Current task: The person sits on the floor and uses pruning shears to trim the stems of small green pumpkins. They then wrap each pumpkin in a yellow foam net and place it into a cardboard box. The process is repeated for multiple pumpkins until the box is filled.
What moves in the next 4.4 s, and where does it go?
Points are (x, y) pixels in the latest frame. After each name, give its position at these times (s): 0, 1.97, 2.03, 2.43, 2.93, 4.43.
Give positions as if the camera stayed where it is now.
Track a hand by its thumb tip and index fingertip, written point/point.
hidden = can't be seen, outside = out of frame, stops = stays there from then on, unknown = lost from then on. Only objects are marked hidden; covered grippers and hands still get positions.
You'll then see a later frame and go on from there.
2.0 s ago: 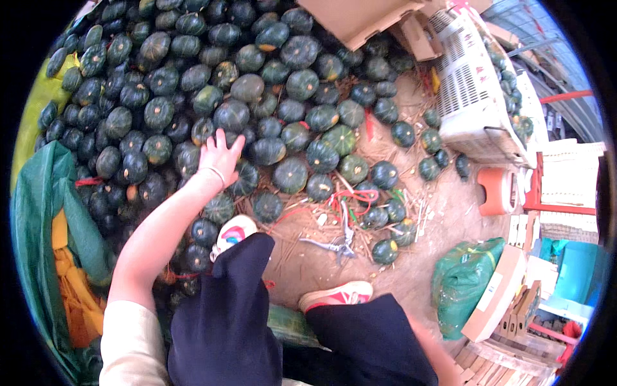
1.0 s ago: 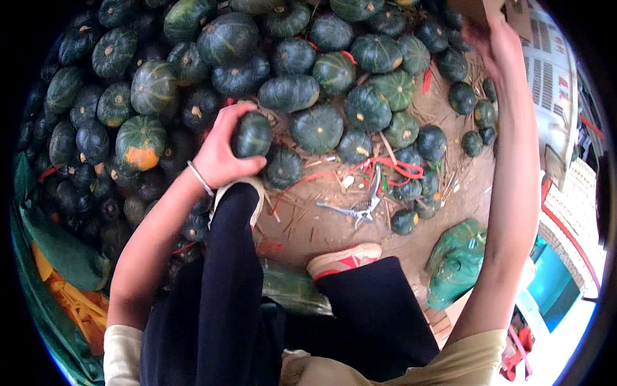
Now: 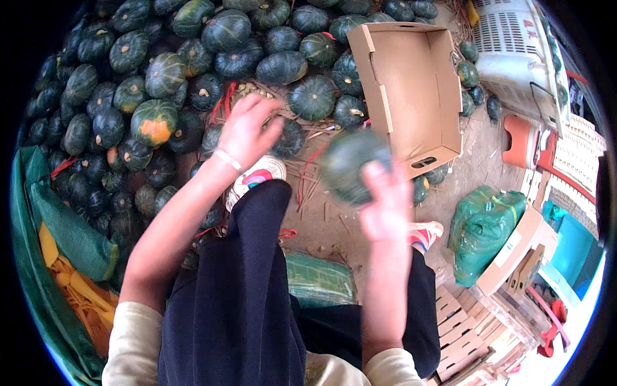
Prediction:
open cardboard box: (409, 95) (353, 150) stops
green pumpkin with pale stripes: (355, 167) (333, 105) stops
green pumpkin with orange patch: (154, 123) (154, 123) (154, 123) (188, 123) (269, 157) (251, 136)
left hand: (277, 121)/(277, 105) (255, 162)/(261, 137) (235, 157)/(241, 127) (179, 124)/(184, 107) (245, 141)/(257, 118) (246, 126)/(239, 107)
right hand: (371, 163)/(375, 144) (316, 145)/(331, 124) (314, 144)/(323, 126) (329, 200)/(333, 184) (319, 236)/(323, 226) (357, 225)/(371, 210)

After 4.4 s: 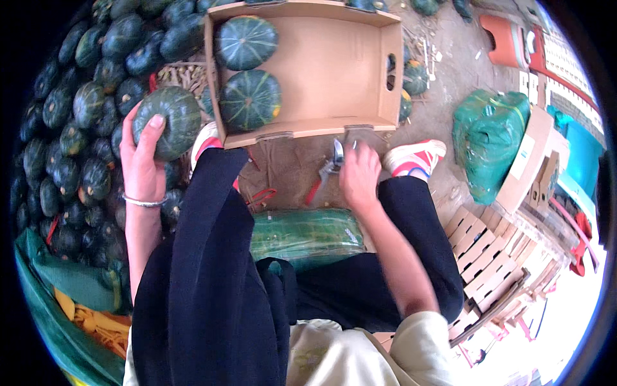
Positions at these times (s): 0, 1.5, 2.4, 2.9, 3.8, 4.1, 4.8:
open cardboard box: (307, 72) (307, 72) (307, 72) (307, 72) (324, 63) (276, 80) (274, 86)
red-handled pruning shears: (330, 169) (273, 118) (267, 132) (204, 145) (371, 61) (404, 89) (381, 155)
green pumpkin with orange patch: (169, 123) (246, 135) (288, 120) stops
small green pumpkin: (130, 140) (130, 140) (148, 141) (167, 143) (355, 51) (314, 81) (314, 81)
dark green pumpkin: (145, 56) (145, 56) (145, 56) (145, 56) (145, 56) (145, 56) (154, 67)
left hand: (158, 117)/(152, 102) (179, 139)/(176, 111) (112, 143)/(145, 108) (134, 126)/(171, 108) (233, 101)/(231, 88) (182, 101)/(179, 86) (153, 78)/(143, 49)
right hand: (341, 166)/(351, 145) (240, 133)/(261, 94) (278, 152)/(272, 104) (243, 159)/(205, 126) (377, 82)/(387, 51) (384, 98)/(405, 75) (361, 158)/(376, 146)

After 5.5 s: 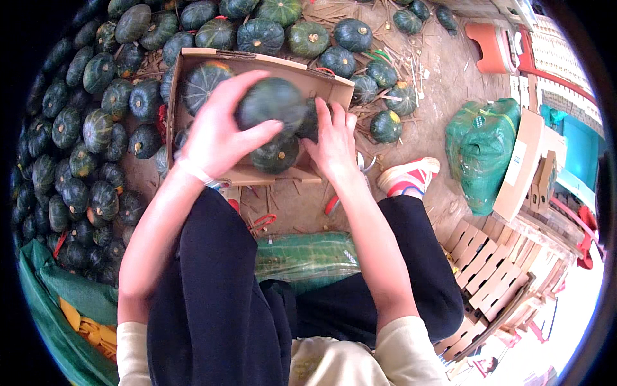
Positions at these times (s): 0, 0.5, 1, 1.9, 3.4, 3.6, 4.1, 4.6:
open cardboard box: (260, 118) (259, 118) (183, 63) (186, 70) (228, 121) (212, 108) (206, 113) (206, 113)
green pumpkin with pale stripes: (206, 87) (206, 87) (206, 87) (206, 87) (206, 87) (206, 87) (206, 87) (157, 99)
dark green striped pumpkin: (185, 145) (185, 145) (185, 145) (185, 145) (185, 145) (185, 145) (164, 153) (166, 158)
green pumpkin with orange patch: (275, 153) (275, 153) (275, 153) (209, 89) (262, 134) stops
small green pumpkin: (310, 120) (210, 23) (210, 23) (210, 23) (210, 23) (210, 23) (210, 23) (252, 68)
dark green pumpkin: (271, 109) (275, 99) (275, 99) (206, 36) (239, 125) (239, 125) (206, 98) (209, 119)
left hand: (270, 122)/(261, 76) (175, 139)/(171, 127) (106, 122)/(96, 110) (203, 50)/(198, 13) (154, 156)/(147, 143) (158, 159)/(136, 133) (147, 160)/(146, 128) (167, 104)/(151, 71)
right hand: (312, 137)/(324, 102) (326, 151)/(329, 152) (267, 48)/(278, 50) (208, 108)/(219, 64) (323, 137)/(320, 135) (289, 115)/(295, 99) (193, 112)/(202, 74) (233, 83)/(225, 71)

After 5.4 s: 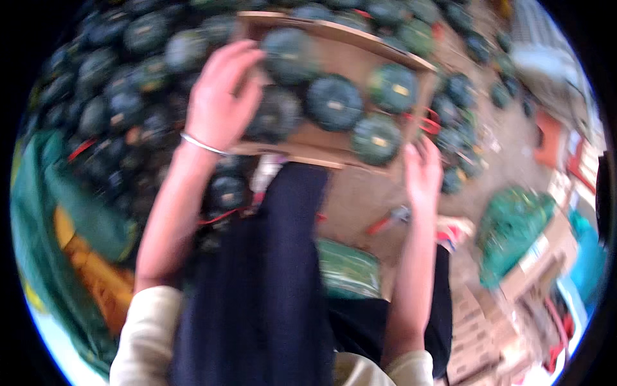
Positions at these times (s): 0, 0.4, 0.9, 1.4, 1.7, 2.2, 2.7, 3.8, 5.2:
open cardboard box: (330, 92) (347, 91) stops
green pumpkin with pale stripes: (289, 56) (289, 56) (289, 56) (289, 56) (289, 56) (289, 56) (301, 159) (305, 53) (311, 60)
yellow foam net: hidden (74, 202) (276, 176) (299, 161) (295, 156) (306, 71) (299, 142) (301, 42) (311, 60)
left hand: (256, 79)/(264, 52) (85, 211)/(72, 200) (282, 164)/(283, 114) (301, 137)/(318, 117) (298, 137)/(319, 106) (285, 55)/(283, 59) (250, 95)/(293, 94) (253, 107)/(237, 83) (261, 175)/(270, 156)
right hand: (419, 148)/(425, 138) (422, 164)/(422, 151) (306, 185)/(316, 139) (346, 172)/(344, 144) (339, 175)/(350, 161) (328, 48)/(342, 44) (364, 99)/(347, 114) (279, 84)/(306, 29) (274, 163)/(287, 127)

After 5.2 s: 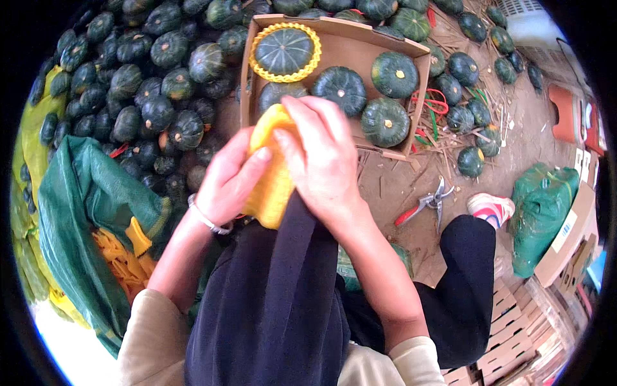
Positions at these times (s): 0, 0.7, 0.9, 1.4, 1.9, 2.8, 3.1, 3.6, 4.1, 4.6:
open cardboard box: (334, 85) (334, 85) (334, 85) (334, 85) (334, 85) (334, 85) (334, 85) (334, 85) (348, 80) (344, 90)
green pumpkin with pale stripes: (285, 51) (285, 51) (285, 51) (285, 51) (285, 51) (285, 51) (285, 51) (308, 52) (310, 47) (310, 47)
dark green striped pumpkin: (281, 97) (281, 97) (281, 97) (281, 97) (262, 150) (303, 127) (297, 139) (359, 122) (295, 114) (295, 94)
yellow foam net: (285, 52) (285, 52) (285, 52) (285, 52) (285, 52) (285, 52) (285, 52) (310, 52) stops
yellow foam net: (271, 169) (277, 146) (274, 147) (296, 121) (263, 144) (303, 122) (293, 137) (353, 121) (294, 122) (295, 95)
left hand: (268, 153)/(277, 138) (275, 124)/(284, 102) (275, 137)/(278, 108) (280, 112)/(276, 116) (225, 109)/(245, 103) (296, 148)/(267, 92) (299, 164)/(260, 107) (313, 79)/(334, 47) (271, 118)/(260, 93) (268, 122)/(262, 88)
right hand: (278, 140)/(283, 106) (300, 155)/(312, 133) (306, 157)/(319, 147) (313, 86)/(320, 81) (294, 113)/(308, 112) (299, 170)/(316, 87) (295, 180)/(280, 117) (344, 150)/(367, 92) (275, 133)/(293, 81) (279, 116)/(286, 71)

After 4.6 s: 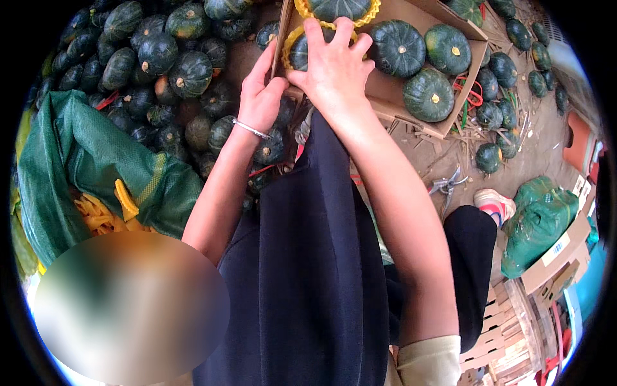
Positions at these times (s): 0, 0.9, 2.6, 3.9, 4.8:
open cardboard box: (381, 56) (393, 50) stops
dark green striped pumpkin: (316, 50) (314, 60) (337, 52) stops
dark green pumpkin: (396, 48) (396, 48) (396, 48) (402, 118) (410, 50)
yellow foam net: (314, 52) (315, 67) (337, 51) stops
yellow foam net: hidden hidden (404, 157) (403, 116) (407, 48)
left hand: (281, 79)/(277, 40) (192, 90)/(191, 65) (414, 107)/(446, 92) (392, 124)/(374, 58) (132, 227)/(129, 207)
right hand: (295, 73)/(311, 24) (348, 119)/(360, 105) (422, 188)/(428, 158) (424, 160)/(435, 87) (399, 70)/(416, 20)

